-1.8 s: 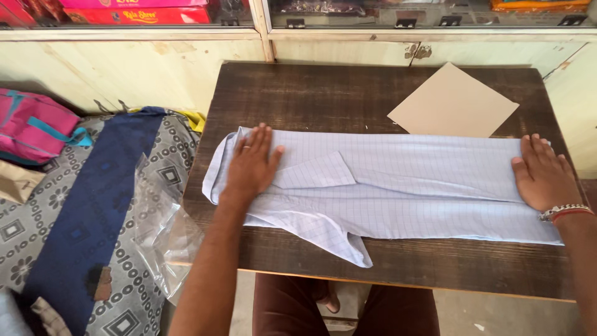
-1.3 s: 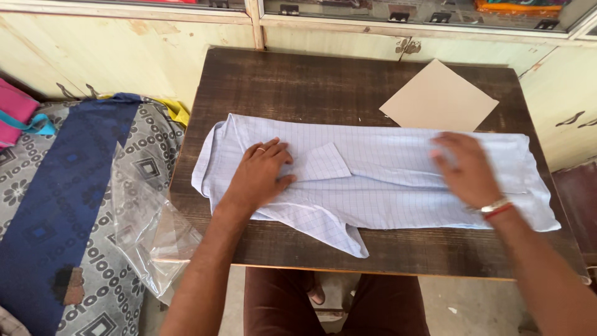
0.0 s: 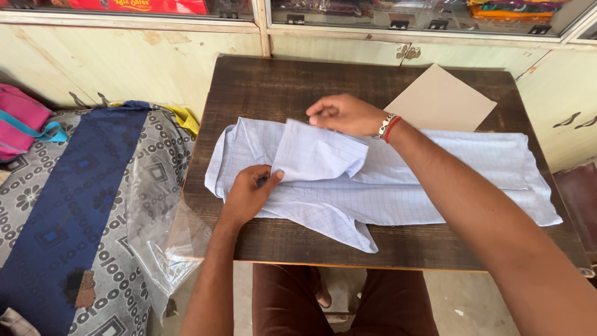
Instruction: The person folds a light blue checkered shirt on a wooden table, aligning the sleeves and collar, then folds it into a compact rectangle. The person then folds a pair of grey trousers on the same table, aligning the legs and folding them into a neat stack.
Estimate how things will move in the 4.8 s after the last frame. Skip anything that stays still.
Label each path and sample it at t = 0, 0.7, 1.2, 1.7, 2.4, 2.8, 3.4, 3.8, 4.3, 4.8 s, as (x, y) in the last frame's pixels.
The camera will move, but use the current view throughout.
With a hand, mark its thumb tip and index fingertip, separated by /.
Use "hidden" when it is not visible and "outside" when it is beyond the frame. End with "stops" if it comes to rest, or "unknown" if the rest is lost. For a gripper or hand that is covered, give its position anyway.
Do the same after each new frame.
left hand: (282, 174)/(278, 180) (279, 177)/(279, 177) (275, 171)/(279, 170) (280, 175)/(279, 165) (292, 163)/(303, 149) (305, 178)/(305, 152) (286, 149)/(277, 123) (282, 148)/(268, 122) (303, 146)/(284, 122) (293, 144)/(269, 121)
right hand: (313, 127)/(310, 119) (339, 205)/(371, 197) (343, 166)/(349, 143) (352, 178)/(352, 159) (351, 176)/(351, 160) (349, 197)/(349, 177) (444, 137)/(440, 125) (471, 138)/(472, 137) (413, 147)/(411, 129) (450, 151)/(460, 129)

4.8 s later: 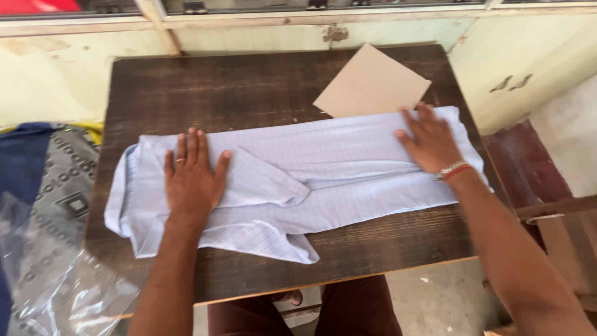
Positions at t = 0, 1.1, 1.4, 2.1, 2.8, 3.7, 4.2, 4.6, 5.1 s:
light blue checkered shirt: (298, 177) (297, 195) (295, 195) (301, 191) (298, 191) (300, 186) (300, 185) (301, 188) (299, 190)
left hand: (228, 154)/(198, 132) (181, 239)/(191, 223) (187, 255)/(196, 241) (258, 182)/(258, 176) (256, 178)/(255, 176) (266, 198)/(255, 193) (268, 192)/(268, 169) (218, 240)/(216, 214) (162, 253)/(175, 229)
right hand: (399, 135)/(406, 109) (310, 231)/(304, 226) (301, 242)/(306, 225) (287, 180)/(290, 172) (276, 199)/(280, 170) (300, 188)/(293, 176) (296, 226)/(287, 185) (318, 252)/(302, 218) (322, 210)/(316, 204)

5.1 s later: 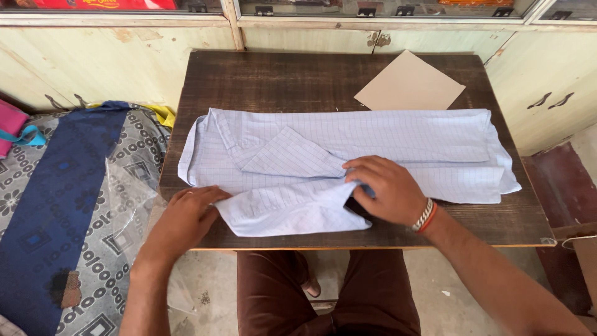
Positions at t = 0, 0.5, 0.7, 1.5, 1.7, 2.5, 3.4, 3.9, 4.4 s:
light blue checkered shirt: (343, 161) (343, 157) (340, 159) (333, 162) (330, 161) (349, 158) (347, 158) (340, 160) (337, 161)
left hand: (216, 210)/(228, 192) (211, 184)/(210, 178) (205, 187)/(210, 173) (342, 177)/(342, 162) (338, 161)/(335, 141) (237, 190)/(253, 165) (229, 160)/(223, 159) (297, 182)/(300, 162) (365, 193)/(354, 165)
right hand: (357, 188)/(352, 182) (342, 143)/(343, 138) (349, 149)/(348, 136) (461, 184)/(461, 176) (472, 147)/(475, 140) (466, 141)/(478, 129) (480, 129)/(486, 130) (407, 176)/(406, 153) (424, 178)/(431, 151)

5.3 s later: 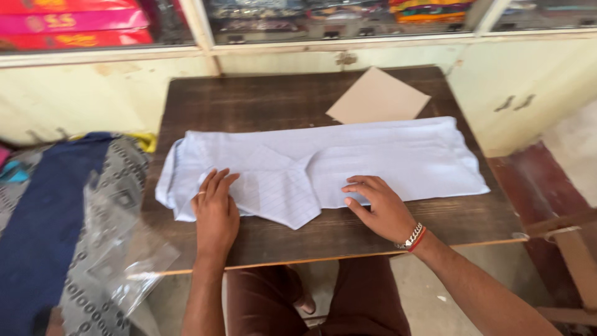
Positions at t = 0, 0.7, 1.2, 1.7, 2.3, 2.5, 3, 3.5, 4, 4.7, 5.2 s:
light blue checkered shirt: (319, 170) (319, 171) (319, 168) (317, 168) (317, 166) (320, 166) (312, 166) (315, 166) (315, 166) (323, 168) (341, 184)
left hand: (225, 199)/(234, 175) (210, 187)/(220, 167) (218, 181)/(212, 168) (219, 175)/(216, 167) (243, 189)/(232, 168) (253, 194)/(245, 173) (244, 189)/(231, 168) (266, 178)/(250, 154) (265, 183)/(245, 158) (290, 182)/(273, 155) (320, 203)/(304, 173)
right hand: (347, 203)/(345, 192) (305, 207)/(323, 199) (312, 132)/(300, 139) (292, 133)/(282, 141) (269, 145)/(258, 127) (258, 122)/(253, 117) (282, 181)/(275, 176) (267, 174)/(265, 148) (336, 158)/(346, 136) (434, 151)/(457, 149) (477, 144)/(494, 127)

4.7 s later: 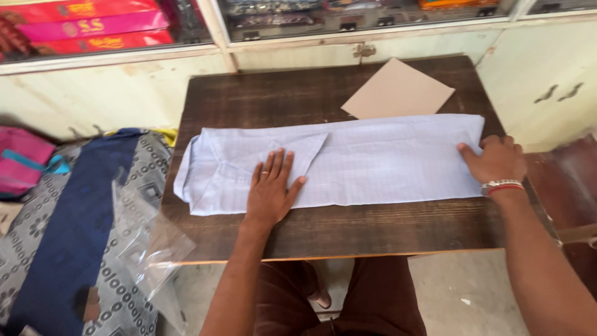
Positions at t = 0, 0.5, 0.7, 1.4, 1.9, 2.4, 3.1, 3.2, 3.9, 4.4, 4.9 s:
light blue checkered shirt: (338, 165) (355, 182) (351, 184) (305, 189) (305, 188) (303, 188) stops
left hand: (303, 179)/(287, 152) (332, 201)/(317, 170) (350, 200)/(342, 173) (305, 171)/(307, 169) (299, 184)/(290, 152) (343, 181)/(326, 156) (293, 173)/(283, 153) (281, 175)/(275, 160) (303, 224)/(298, 205) (295, 235)/(282, 215) (298, 225)/(296, 209)
right hand: (458, 148)/(485, 147) (508, 142)/(529, 123) (487, 138)/(509, 106) (352, 168)/(355, 158) (369, 183)/(379, 160) (369, 177)/(378, 153) (363, 180)/(372, 156) stops

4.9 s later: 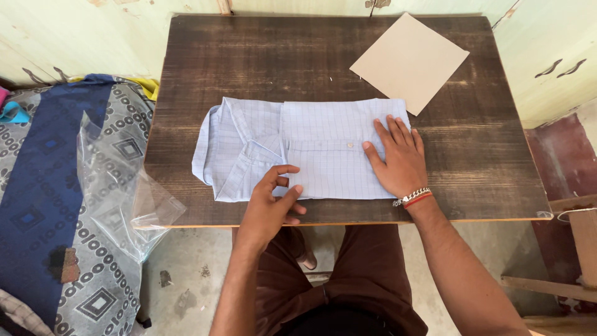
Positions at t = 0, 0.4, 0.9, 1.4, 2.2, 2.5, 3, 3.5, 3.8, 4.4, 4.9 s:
light blue checkered shirt: (301, 149) (302, 149) (303, 150) (302, 151) (302, 151) (302, 152) (306, 149) (305, 155) (303, 154) (283, 156) (272, 140)
left hand: (300, 189)/(297, 172) (313, 167)/(312, 160) (294, 181)/(296, 176) (292, 192)/(304, 170) (342, 162)/(313, 132) (368, 182)/(344, 144) (369, 197)/(356, 151) (369, 214)/(376, 162) (347, 211)/(368, 171) (265, 207)/(290, 201) (210, 126)/(222, 131)
right hand: (367, 146)/(379, 123) (375, 150)/(385, 121) (388, 190)/(368, 151) (415, 191)/(398, 157) (393, 150)/(412, 130) (399, 150)/(411, 148) (402, 150)/(415, 138) (402, 158)/(395, 154) (430, 168)/(420, 143) (363, 200)/(349, 191) (310, 99)/(300, 111)

